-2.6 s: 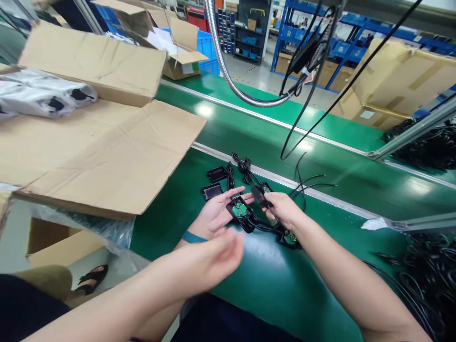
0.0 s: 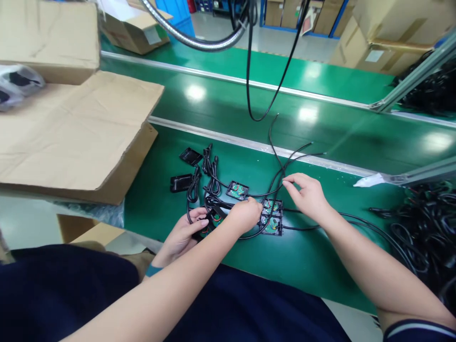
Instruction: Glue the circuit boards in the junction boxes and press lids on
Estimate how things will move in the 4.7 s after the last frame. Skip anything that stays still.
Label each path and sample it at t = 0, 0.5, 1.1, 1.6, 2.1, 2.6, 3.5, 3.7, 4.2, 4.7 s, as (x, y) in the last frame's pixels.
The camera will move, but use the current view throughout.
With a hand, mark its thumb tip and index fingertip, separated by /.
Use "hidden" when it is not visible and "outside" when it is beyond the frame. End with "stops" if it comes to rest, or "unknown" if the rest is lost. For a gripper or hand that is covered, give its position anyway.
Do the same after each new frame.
black junction box with circuit board and cables: (205, 228) hidden hidden hidden hidden (211, 239) stops
black junction box with circuit board and cables: (238, 191) (238, 191) (238, 191) (238, 191) (241, 199) (241, 197) (242, 194) (245, 194) (252, 185) (250, 185)
left hand: (262, 200)/(255, 208) (264, 205)/(254, 210) (226, 192)/(237, 188) (222, 203)/(240, 193) unknown
right hand: (286, 184)/(282, 185) (282, 191)/(277, 193) (300, 203)/(300, 208) (302, 214)/(302, 216) (256, 200)/(252, 195) (255, 201)/(251, 198) (253, 201)/(251, 198) (257, 199)/(252, 195) (265, 184)/(258, 180) (251, 193)/(248, 174)

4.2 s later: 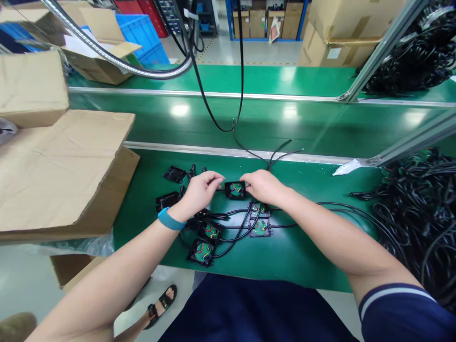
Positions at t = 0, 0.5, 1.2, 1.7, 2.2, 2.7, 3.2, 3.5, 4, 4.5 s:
black junction box with circuit board and cables: (202, 252) (202, 252) (204, 250) (204, 249) (193, 247) (199, 233) (208, 224) (219, 202) (244, 132) (231, 99)
black junction box with circuit board and cables: (211, 231) (211, 231) (211, 228) (213, 220) (207, 225) (209, 221) (218, 214) (226, 193) (246, 126) (227, 94)
left hand: (223, 180)/(224, 183) (187, 255)/(181, 236) (208, 273)/(206, 238) (212, 263)/(199, 232) (215, 255)/(187, 217) (217, 243)/(201, 206) (221, 239)/(213, 201) (232, 213)/(221, 181) (236, 164)/(231, 143) (205, 107)/(208, 106)
right hand: (248, 188)/(241, 184) (236, 199)/(231, 181) (208, 239)/(203, 208) (213, 236)/(211, 196) (214, 241)/(206, 203) (213, 244)/(207, 202) (221, 247)/(216, 196) (230, 218)/(219, 187) (263, 143)/(259, 138) (241, 112)/(237, 101)

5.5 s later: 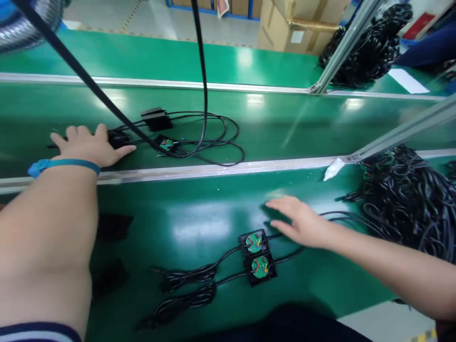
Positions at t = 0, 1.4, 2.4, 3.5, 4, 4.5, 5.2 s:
black junction box with circuit board and cables: (254, 243) (266, 258) (230, 131) (36, 164) stops
black junction box with circuit board and cables: (260, 268) (266, 270) (231, 136) (39, 171) stops
left hand: (136, 147)/(101, 132) (268, 282)/(262, 260) (235, 138)/(231, 128) (247, 231)/(253, 210) (246, 222)/(250, 209) (247, 224)/(249, 218) (161, 284)/(137, 259)
right hand: (271, 220)/(262, 203) (332, 247)/(320, 244) (324, 123)/(320, 124) unknown

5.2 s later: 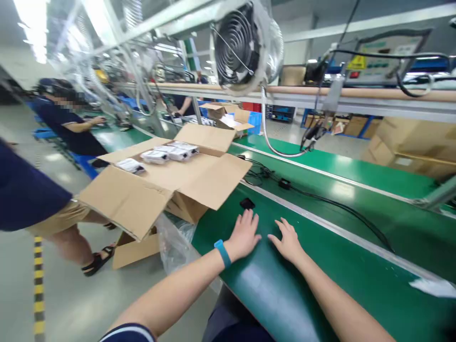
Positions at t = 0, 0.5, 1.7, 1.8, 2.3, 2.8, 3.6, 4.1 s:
black plastic lid: (247, 203) (245, 207) (320, 257) (330, 265) (349, 282) (338, 284) stops
black plastic lid: (237, 222) (242, 221) (297, 249) (303, 253) (319, 273) stops
white wrapping bag: hidden hidden hidden (237, 157) (286, 236) (283, 228) (300, 239) (299, 239)
white wrapping bag: hidden hidden hidden (226, 170) (277, 239) (259, 226) (251, 217) (251, 217)
left hand: (259, 236)/(258, 218) (192, 149)/(180, 137) unknown
right hand: (271, 235)/(274, 221) (238, 221)/(240, 211) (293, 254)/(303, 257) (300, 257)/(312, 260) (309, 273)/(320, 268) (285, 241)/(283, 231) (314, 238)/(311, 240) (303, 243)/(306, 232)

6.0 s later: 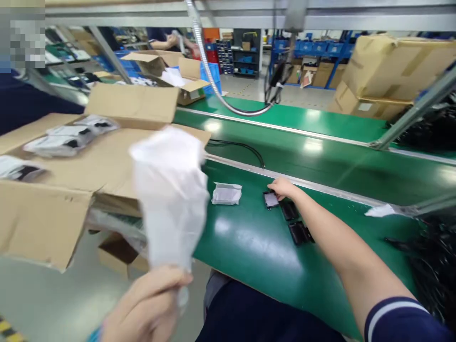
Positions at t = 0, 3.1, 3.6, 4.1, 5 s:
black plastic lid: (311, 234) (311, 234) (315, 229) (314, 220) (319, 218)
black plastic lid: (298, 233) (298, 233) (296, 232) (310, 221) hidden
black plastic lid: (271, 199) (272, 202) (272, 202) (272, 202) (287, 212)
black plastic lid: (288, 210) (288, 210) (288, 210) (288, 210) (308, 217)
black plastic lid: hidden (231, 205) (231, 205) (231, 205) (264, 203)
white wrapping bag: (227, 194) (109, 269) hidden hidden hidden
left hand: (182, 294)/(191, 289) (95, 255)/(114, 256) unknown
right hand: (265, 184)/(272, 191) (249, 272)/(246, 271) (301, 239)/(305, 230) (323, 223)/(316, 219) (323, 220)/(314, 214)

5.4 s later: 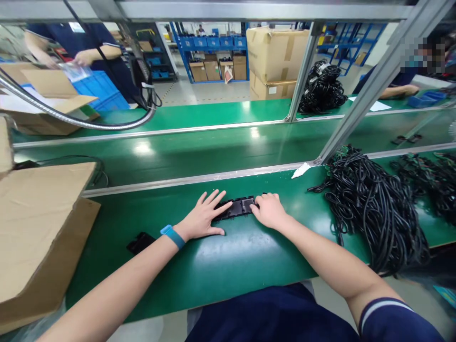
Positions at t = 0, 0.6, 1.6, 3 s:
black plastic lid: (250, 194) (239, 187) (241, 181) (241, 181)
black plastic lid: (248, 205) (242, 198) (246, 191) (246, 191)
black plastic lid: (217, 215) (247, 252) (248, 253) (249, 231)
left hand: (224, 234)/(231, 204) (250, 263)/(253, 227) (251, 233)/(246, 217) unknown
right hand: (252, 206)/(257, 206) (243, 193)/(241, 194) (253, 265)/(257, 251) (377, 149)/(376, 151)

